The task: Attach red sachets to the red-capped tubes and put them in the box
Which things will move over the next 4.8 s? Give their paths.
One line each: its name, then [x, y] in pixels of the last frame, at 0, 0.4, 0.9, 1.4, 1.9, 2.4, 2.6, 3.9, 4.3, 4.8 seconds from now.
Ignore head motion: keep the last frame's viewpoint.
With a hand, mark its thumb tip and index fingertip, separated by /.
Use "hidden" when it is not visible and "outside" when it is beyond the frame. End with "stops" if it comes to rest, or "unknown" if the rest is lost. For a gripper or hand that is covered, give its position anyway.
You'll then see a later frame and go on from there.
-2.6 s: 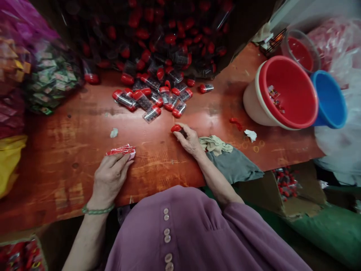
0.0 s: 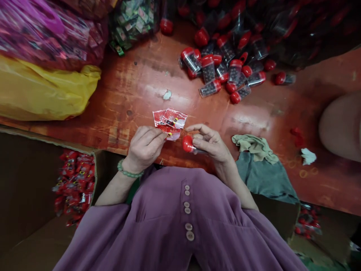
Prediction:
red-capped clear tube: [193, 145] [191, 148] [191, 150] [190, 148] [191, 146] [184, 132] [182, 131] [177, 126] [179, 124] [182, 122]
red printed sachet: [169, 131] [174, 141] [175, 145] [177, 147] [177, 134] [168, 123] [163, 118] [162, 111] [165, 114] [175, 113]
left hand: [164, 137]/[169, 136] [166, 144]/[175, 144] [169, 148]/[176, 147] [177, 149]/[183, 143] [182, 153]/[187, 142] [177, 130]/[180, 128] [175, 125]/[177, 123] [170, 119]/[171, 121] [176, 123]/[174, 120] [185, 119]/[180, 116]
right hand: [190, 140]/[185, 131] [187, 145]/[180, 135] [187, 145]/[179, 140] [185, 141]/[181, 139] [187, 136]/[182, 135] [181, 137]/[179, 125] [181, 140]/[178, 123] [177, 134]/[177, 125] [178, 133]/[176, 126] [183, 131]/[178, 124]

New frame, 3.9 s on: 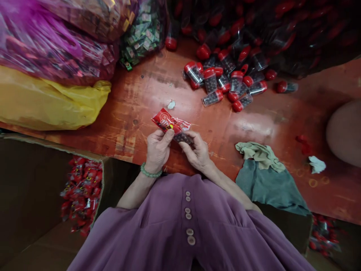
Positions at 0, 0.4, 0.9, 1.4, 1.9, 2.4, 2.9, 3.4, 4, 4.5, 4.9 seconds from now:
red-capped clear tube: [181, 135] [182, 133] [186, 131] [189, 132] [186, 136] [168, 148] hidden hidden hidden hidden hidden
red printed sachet: [167, 122] [169, 124] [179, 123] [184, 125] [180, 132] [165, 148] hidden hidden hidden hidden hidden
red-capped clear tube: [213, 98] [213, 98] [213, 98] [213, 98] [213, 98] [213, 98] [213, 98] [213, 98] [217, 110] [220, 121] [209, 145]
red printed sachet: hidden hidden hidden hidden hidden [179, 134] [178, 130] [186, 126] [181, 126] [181, 131] [183, 144]
small stack of red sachets: [180, 124] [180, 124] [180, 124] [180, 124] [180, 124] [180, 124] [170, 130] [169, 125] [173, 124] [174, 126] [174, 128]
left hand: [174, 130]/[175, 131] [180, 133]/[178, 129] [188, 128]/[183, 126] [191, 133]/[190, 133] [188, 141]/[189, 140] [174, 157]/[173, 150] [101, 189]/[91, 170] [180, 135]/[186, 129] [183, 133]/[183, 133] [180, 135]/[180, 137] [185, 145]/[184, 145]
right hand: [180, 143]/[180, 134] [182, 142]/[180, 135] [186, 140]/[182, 132] [188, 141]/[185, 138] [186, 151]/[190, 142] [180, 165]/[185, 152] [182, 138]/[182, 127] [185, 135]/[179, 134] [210, 99]/[201, 97] [220, 124]/[217, 118] [212, 146]/[210, 135]

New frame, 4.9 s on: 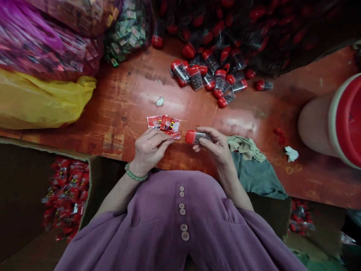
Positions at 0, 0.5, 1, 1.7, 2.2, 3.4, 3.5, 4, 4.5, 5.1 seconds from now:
red-capped clear tube: [196, 138] [181, 153] [182, 150] [175, 156] [187, 149] [185, 149] [183, 150] [179, 146] [175, 146] [177, 142]
red printed sachet: [170, 135] [170, 146] [166, 145] [169, 149] [167, 143] hidden hidden [155, 142] [153, 139] [153, 137]
left hand: [173, 139]/[172, 139] [169, 145]/[174, 148] [169, 144]/[170, 145] [168, 148]/[172, 150] [171, 147]/[173, 145] [171, 154]/[178, 152] [171, 155]/[178, 153] [160, 148]/[166, 147] [164, 138]/[168, 140] [166, 136]/[167, 135]
right hand: [199, 139]/[197, 129] [181, 155]/[174, 147] [184, 150]/[176, 145] [178, 158]/[167, 152] [189, 147]/[182, 143] [179, 153]/[171, 142] [177, 154]/[171, 144] [174, 151]/[172, 139] [170, 151]/[166, 137] [171, 146]/[170, 131]

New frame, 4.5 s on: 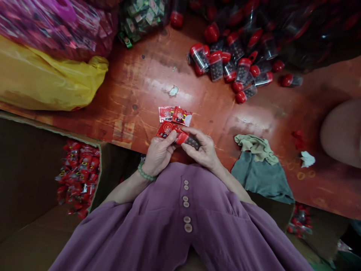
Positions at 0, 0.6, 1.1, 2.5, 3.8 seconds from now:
red-capped clear tube: [188, 140] [190, 136] [190, 137] [193, 133] [190, 133]
red printed sachet: [169, 132] [169, 129] [173, 125] [178, 123] [174, 119]
left hand: [178, 131]/[180, 133] [179, 129]/[180, 128] [186, 129]/[186, 130] [191, 127]/[190, 128] [187, 127]/[185, 127]
right hand: [181, 144]/[179, 130] [183, 140]/[183, 124] [182, 143]/[184, 120] [185, 140]/[186, 125] [188, 138]/[188, 136]

